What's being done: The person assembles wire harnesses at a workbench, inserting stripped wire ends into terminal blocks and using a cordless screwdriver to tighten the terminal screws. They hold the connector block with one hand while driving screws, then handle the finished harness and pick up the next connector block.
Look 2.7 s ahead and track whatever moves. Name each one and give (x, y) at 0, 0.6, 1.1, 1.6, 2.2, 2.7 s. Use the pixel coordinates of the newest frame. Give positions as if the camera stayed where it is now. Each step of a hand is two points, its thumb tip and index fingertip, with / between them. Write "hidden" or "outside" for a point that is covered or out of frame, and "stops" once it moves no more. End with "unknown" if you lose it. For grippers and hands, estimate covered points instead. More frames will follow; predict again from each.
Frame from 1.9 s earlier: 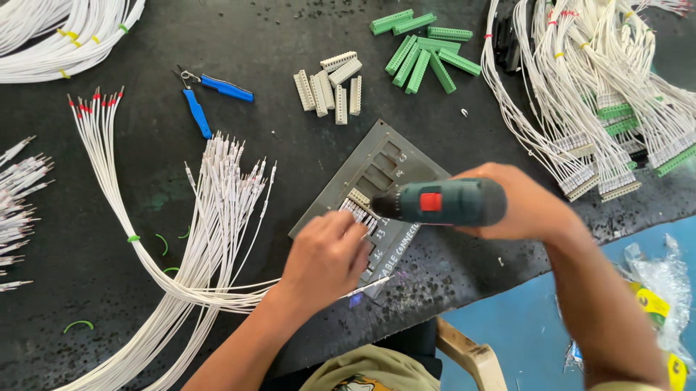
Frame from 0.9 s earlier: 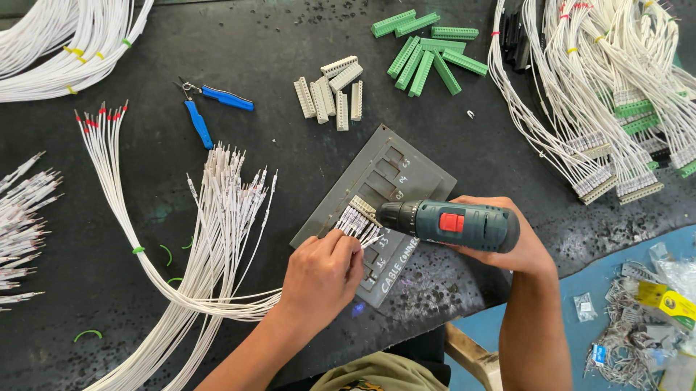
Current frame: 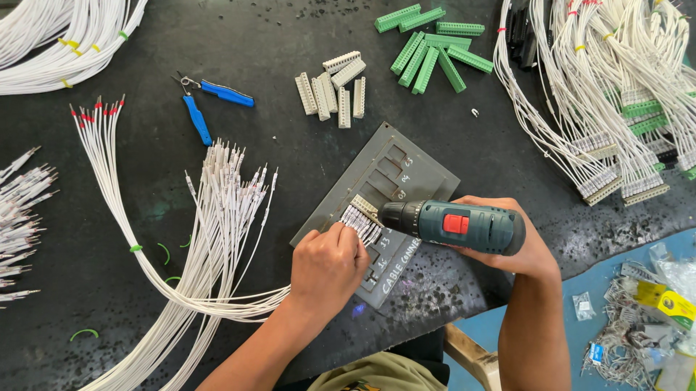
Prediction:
teal cordless screwdriver: (468, 227) (449, 224) (457, 236) (448, 230) (418, 213) (416, 214)
white wire harness with beige terminal block: (196, 304) (173, 302) (168, 306) (169, 302) (171, 296) (177, 304)
left hand: (359, 243)/(348, 253) (343, 238)/(334, 245) (336, 245)/(329, 252) (338, 241)/(331, 248) (339, 237)/(332, 242) (344, 241)/(337, 246)
right hand: (457, 249)/(446, 221) (432, 251)/(432, 231) (440, 263)/(440, 243) (440, 263)/(436, 243) (450, 239)/(431, 211) (447, 238)/(439, 213)

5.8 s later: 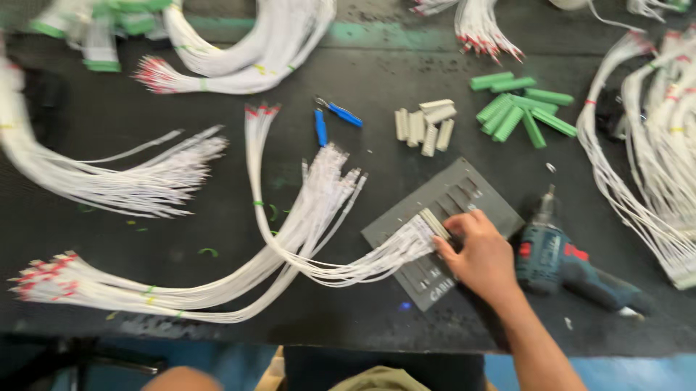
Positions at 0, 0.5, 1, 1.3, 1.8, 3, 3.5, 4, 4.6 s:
white wire harness with beige terminal block: (308, 268) (306, 261) (296, 245) (297, 249) (302, 244) (305, 259) stops
right hand: (435, 241)/(450, 229) (430, 225)/(437, 222) (423, 190)/(428, 176) (431, 200)/(424, 199) (435, 194)/(426, 187) (451, 203)/(431, 201) stops

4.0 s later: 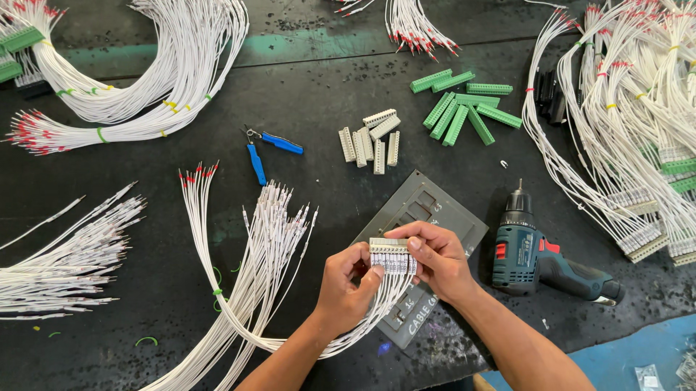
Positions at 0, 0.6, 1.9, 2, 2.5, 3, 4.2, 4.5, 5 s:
left hand: (379, 269)/(377, 273) (383, 268)/(388, 263) (389, 275)/(396, 262) (389, 276)/(396, 262) (392, 277)/(399, 265) (392, 277)/(399, 269) (399, 281)/(405, 277) stops
right hand: (412, 240)/(391, 238) (411, 240)/(390, 238) (409, 243)/(388, 241) (409, 243)/(388, 242) (409, 245)/(388, 243) (407, 245)/(387, 244) (405, 244)/(381, 246) stops

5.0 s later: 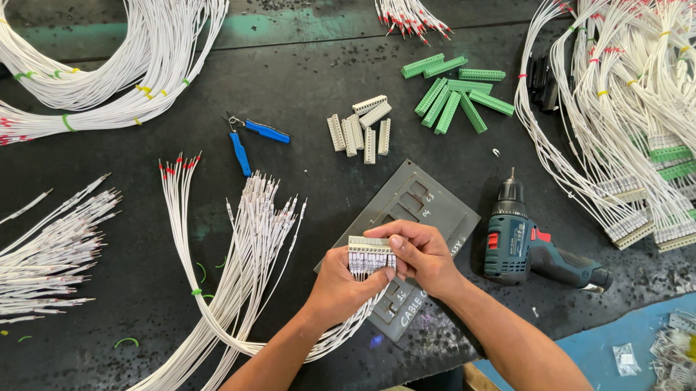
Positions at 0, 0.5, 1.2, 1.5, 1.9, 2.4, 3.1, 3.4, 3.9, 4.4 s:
left hand: (391, 271)/(393, 267) (391, 273)/(395, 269) (395, 274)/(398, 266) (393, 283)/(399, 272) (388, 276)/(396, 270) (387, 274)/(395, 271) (387, 276)/(397, 267) (386, 276)/(394, 266) (384, 271)/(391, 252) (384, 275)/(394, 259)

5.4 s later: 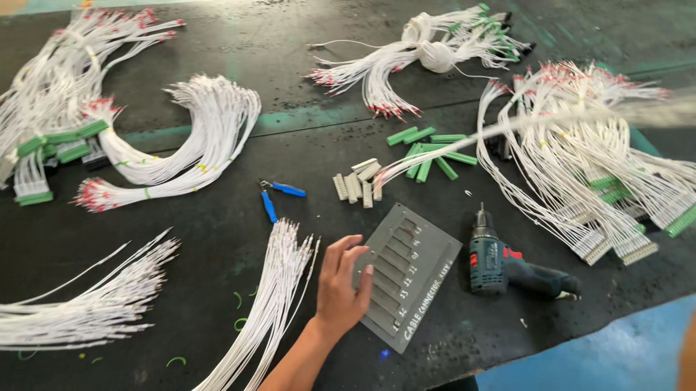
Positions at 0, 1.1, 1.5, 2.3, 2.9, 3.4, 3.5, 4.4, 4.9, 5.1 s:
white wire bundle with red tips and green tie: (261, 371) outside outside (336, 356) outside (250, 345) (243, 351) (207, 338) stops
beige terminal block: (377, 188) (377, 188) (377, 188) (377, 188) (377, 188) (377, 188) (377, 188) (376, 181) (393, 277) (393, 275)
left hand: (368, 267)/(364, 248) (278, 373)/(264, 368) outside/(335, 389) unknown
right hand: (689, 136)/(676, 136) (547, 269)/(548, 261) (398, 360)/(360, 336) (374, 352)/(347, 337) (481, 319)/(453, 321) (364, 323)/(348, 326) (351, 335)/(341, 331) (364, 174)/(375, 175) (389, 269)/(394, 263) (391, 282)/(397, 267)

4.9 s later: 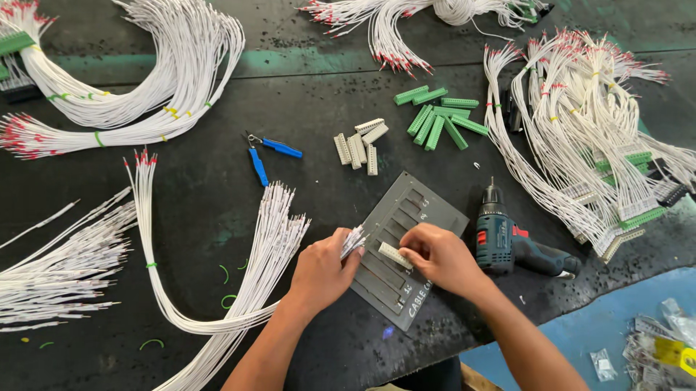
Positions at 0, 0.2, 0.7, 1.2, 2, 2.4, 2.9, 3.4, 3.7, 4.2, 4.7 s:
white wire bundle with red tips and green tie: (190, 325) (193, 325) (196, 322) (215, 317) (231, 314) (229, 314) (225, 317) stops
beige terminal block: (396, 256) (398, 255) (395, 239) stops
left hand: (360, 249)/(352, 240) (362, 250)/(354, 240) (362, 249)/(355, 240) (378, 278)/(383, 274) (386, 275)/(386, 269) (378, 265)/(372, 258) (390, 279)/(384, 272) (389, 279)/(384, 272) (390, 279)/(385, 276) (387, 281)/(385, 275) (377, 274)/(373, 273)
right hand: (400, 251)/(404, 245) (402, 265)/(410, 250) (399, 249)/(405, 246) (402, 246)/(406, 239) (406, 263)/(403, 253) (393, 284)/(394, 269) (403, 267)/(406, 268) (402, 271)/(404, 272) (400, 271)/(406, 273) (402, 268)/(406, 271) (474, 243)/(477, 236)

